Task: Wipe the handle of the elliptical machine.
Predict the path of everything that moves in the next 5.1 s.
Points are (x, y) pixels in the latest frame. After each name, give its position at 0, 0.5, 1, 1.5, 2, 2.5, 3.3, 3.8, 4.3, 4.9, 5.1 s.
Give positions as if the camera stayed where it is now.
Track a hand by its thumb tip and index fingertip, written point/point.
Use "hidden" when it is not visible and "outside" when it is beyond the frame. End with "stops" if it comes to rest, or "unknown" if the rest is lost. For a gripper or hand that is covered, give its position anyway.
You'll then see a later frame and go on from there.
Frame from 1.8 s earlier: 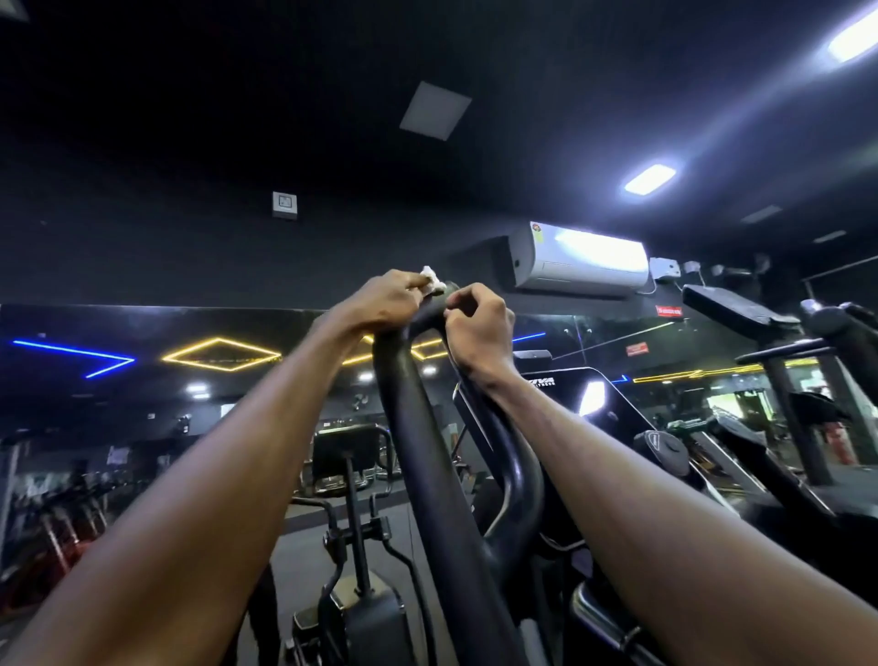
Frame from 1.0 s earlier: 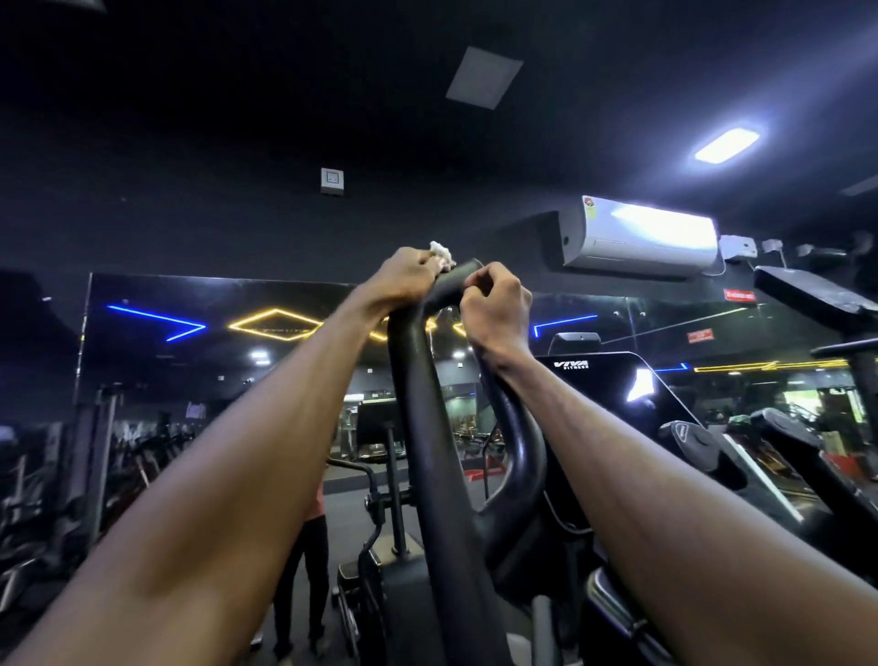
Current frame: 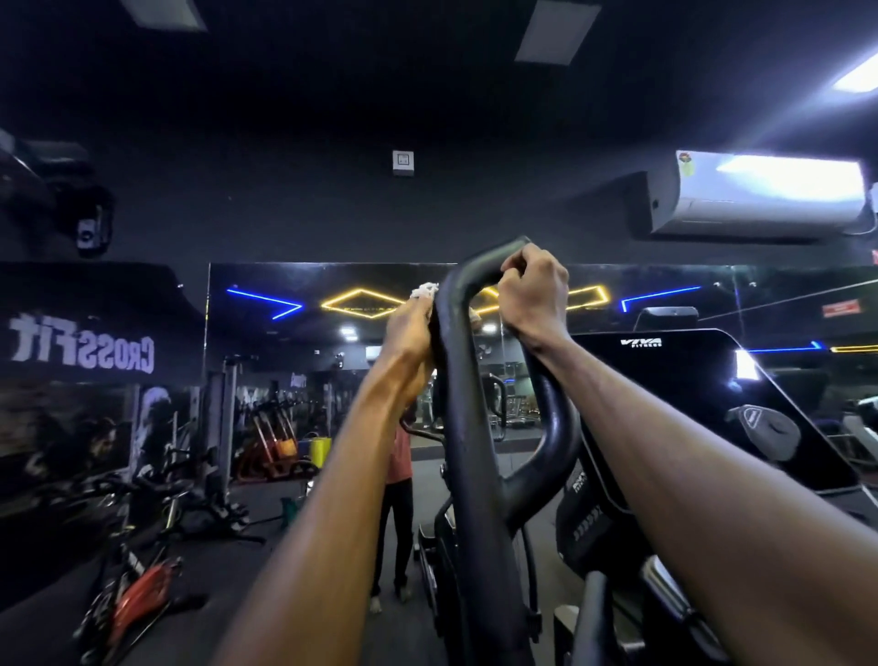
white cleaning wipe: (425, 291) (434, 296) (451, 293) (449, 314) (451, 352) (435, 382) (475, 375) (490, 387) (491, 458) (477, 584) (453, 567)
left hand: (435, 301)/(454, 309) (440, 307)/(464, 317) (459, 306)/(466, 299) (468, 330)/(444, 292) (432, 330)/(475, 364) (425, 369)/(483, 399) (510, 410)/(491, 362) (497, 420)/(488, 370) (517, 541)/(495, 453) (444, 542)/(516, 569) (459, 552)/(539, 590)
right hand: (524, 273)/(506, 274) (526, 276)/(505, 280) (529, 283)/(508, 287) (529, 292)/(512, 298) (531, 300)/(514, 307) (528, 305)/(512, 312) (528, 321)/(517, 325) (535, 366)/(523, 332) (539, 419)/(572, 384) (535, 445)/(565, 411) (534, 440)/(565, 412)

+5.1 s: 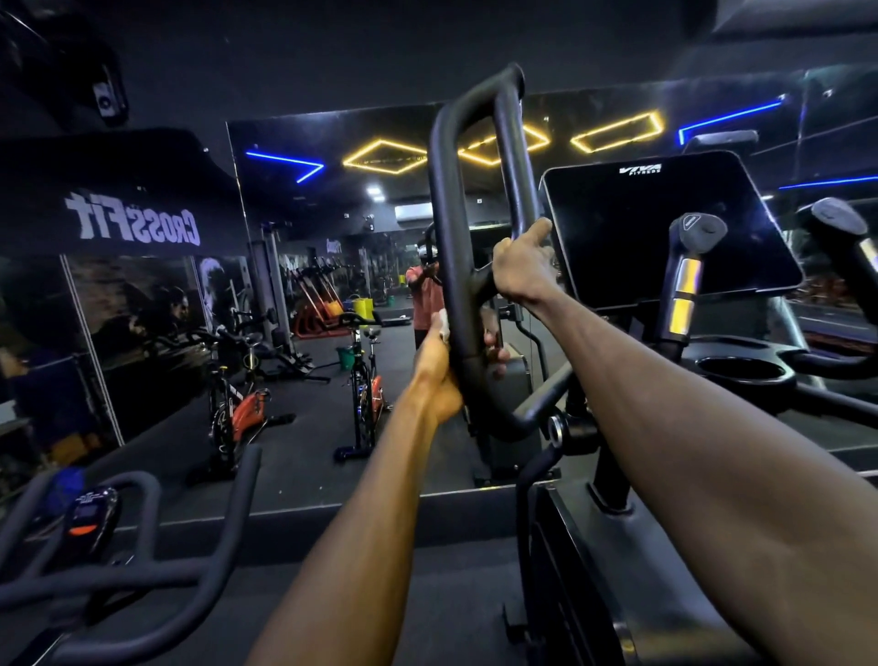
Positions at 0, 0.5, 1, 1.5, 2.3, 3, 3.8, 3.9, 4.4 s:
white cleaning wipe: (443, 324) (458, 336) (465, 317) (475, 349) (471, 321) (484, 361) (509, 402) (504, 397) (514, 407)
left hand: (448, 317)/(496, 334) (442, 324)/(482, 339) (490, 363)/(458, 314) (469, 377)/(465, 331) (443, 316)/(446, 304) (443, 313)/(442, 310) (449, 314)/(475, 326) (448, 314)/(477, 327) (451, 332)/(502, 356)
right hand: (504, 247)/(534, 226) (502, 243)/(529, 222) (489, 310)/(493, 329) (482, 361)/(486, 349) (490, 327)/(478, 329) (466, 360)/(478, 360) (521, 392)/(504, 414) (512, 397)/(490, 413) (524, 394)/(516, 410)

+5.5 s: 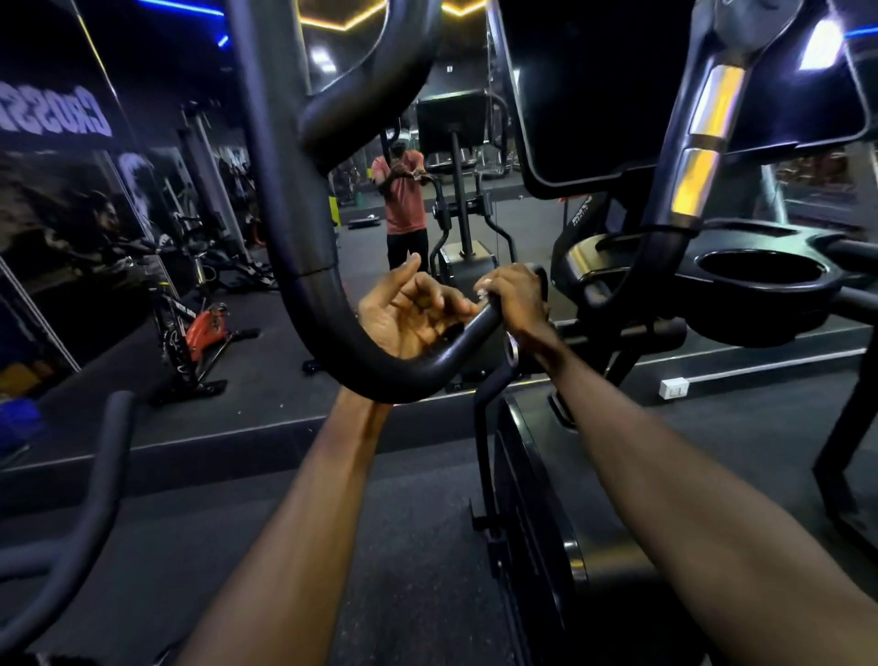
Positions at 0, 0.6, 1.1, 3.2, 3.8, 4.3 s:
white cleaning wipe: (483, 291) (437, 326) (365, 353) (478, 323) (497, 319) hidden
left hand: (425, 264)/(447, 309) (377, 284)/(392, 303) (328, 287)/(395, 292) (457, 295)/(496, 313) (484, 287)/(509, 307) (511, 288)/(511, 287)
right hand: (484, 287)/(471, 301) (441, 291)/(437, 328) (351, 217)/(344, 318) (501, 380)/(475, 351) (453, 366)/(442, 361) (450, 278)/(466, 266)

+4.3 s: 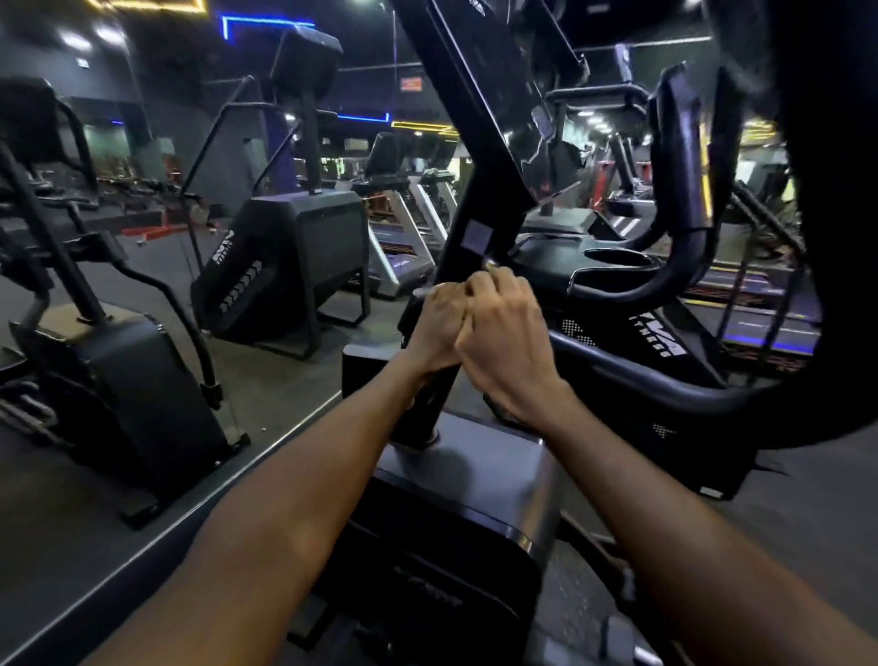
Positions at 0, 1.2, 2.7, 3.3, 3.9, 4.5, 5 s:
white cleaning wipe: hidden (423, 333) (588, 345) (614, 367) (763, 452) (822, 461) (844, 395)
left hand: (484, 314)/(486, 312) (407, 310)/(417, 323) (596, 318)/(573, 357) (599, 363)/(612, 330) (765, 412)/(747, 414) outside/(789, 411) (853, 389)/(833, 380)
right hand: (484, 314)/(478, 297) (457, 293)/(476, 306) (557, 412)/(550, 414) (600, 404)/(596, 414) (682, 437)/(680, 446) (801, 454)/(813, 459) (824, 366)/(863, 369)

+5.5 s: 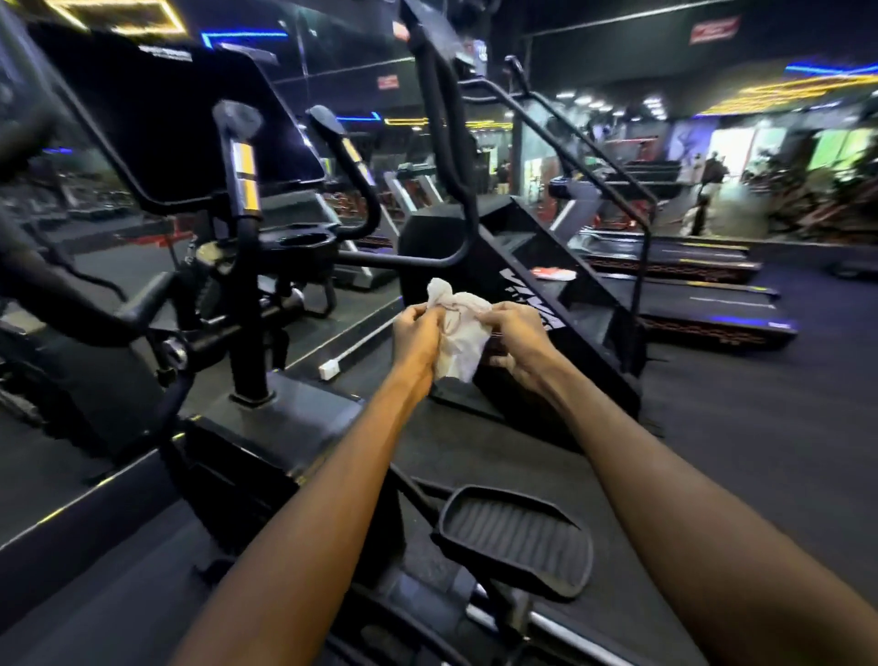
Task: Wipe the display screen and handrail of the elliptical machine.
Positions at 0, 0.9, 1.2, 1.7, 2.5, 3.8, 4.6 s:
white cleaning wipe: (458, 331) outside outside outside outside (718, 219) (563, 185)
left hand: (446, 311)/(450, 312) outside outside outside outside (716, 220)/(708, 224) (564, 202)/(563, 202)
right hand: (474, 318)/(473, 318) outside outside outside outside (728, 217)/(721, 217) (559, 179)/(566, 186)

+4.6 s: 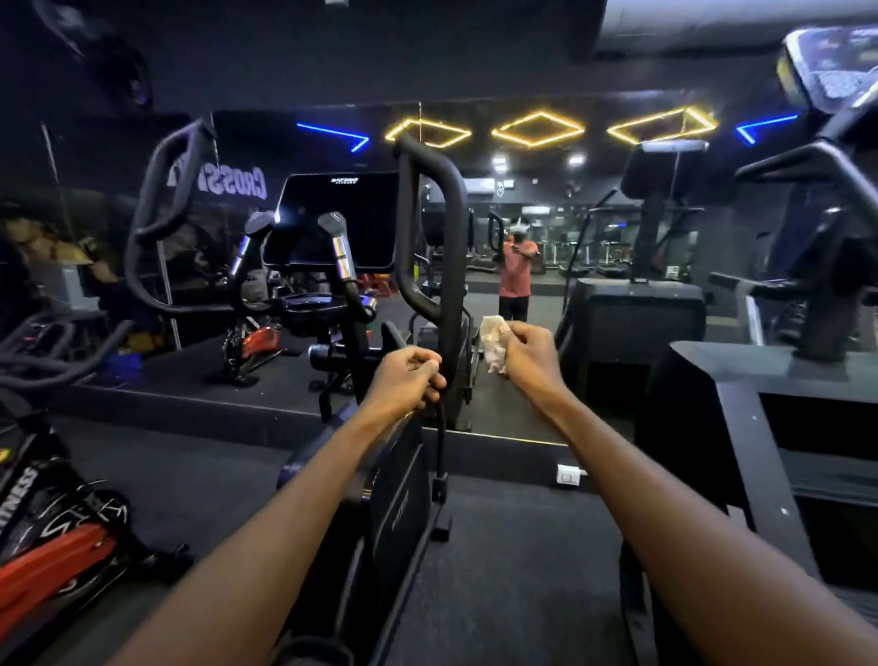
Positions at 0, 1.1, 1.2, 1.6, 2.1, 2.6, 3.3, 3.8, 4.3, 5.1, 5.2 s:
white cleaning wipe: (494, 343) (437, 328) (438, 323) (443, 290) (446, 288) (447, 223) (452, 206) (456, 211) (435, 169) (404, 153) (407, 152)
left hand: (430, 364)/(439, 364) (413, 287)/(432, 281) (414, 288)/(431, 282) (415, 285)/(432, 280) (418, 284)/(433, 282) (419, 276)/(436, 274) (417, 244)/(428, 235) (425, 201)/(414, 182) (414, 175)/(403, 175) stops
right hand: (500, 331)/(486, 346) (449, 338)/(446, 336) (449, 327)/(448, 326) (453, 293)/(447, 288) (459, 284)/(448, 282) (459, 227)/(451, 219) (460, 219)/(450, 210) (462, 224)/(456, 212) (450, 165)/(442, 160) (412, 152)/(404, 153) (416, 149)/(408, 148)

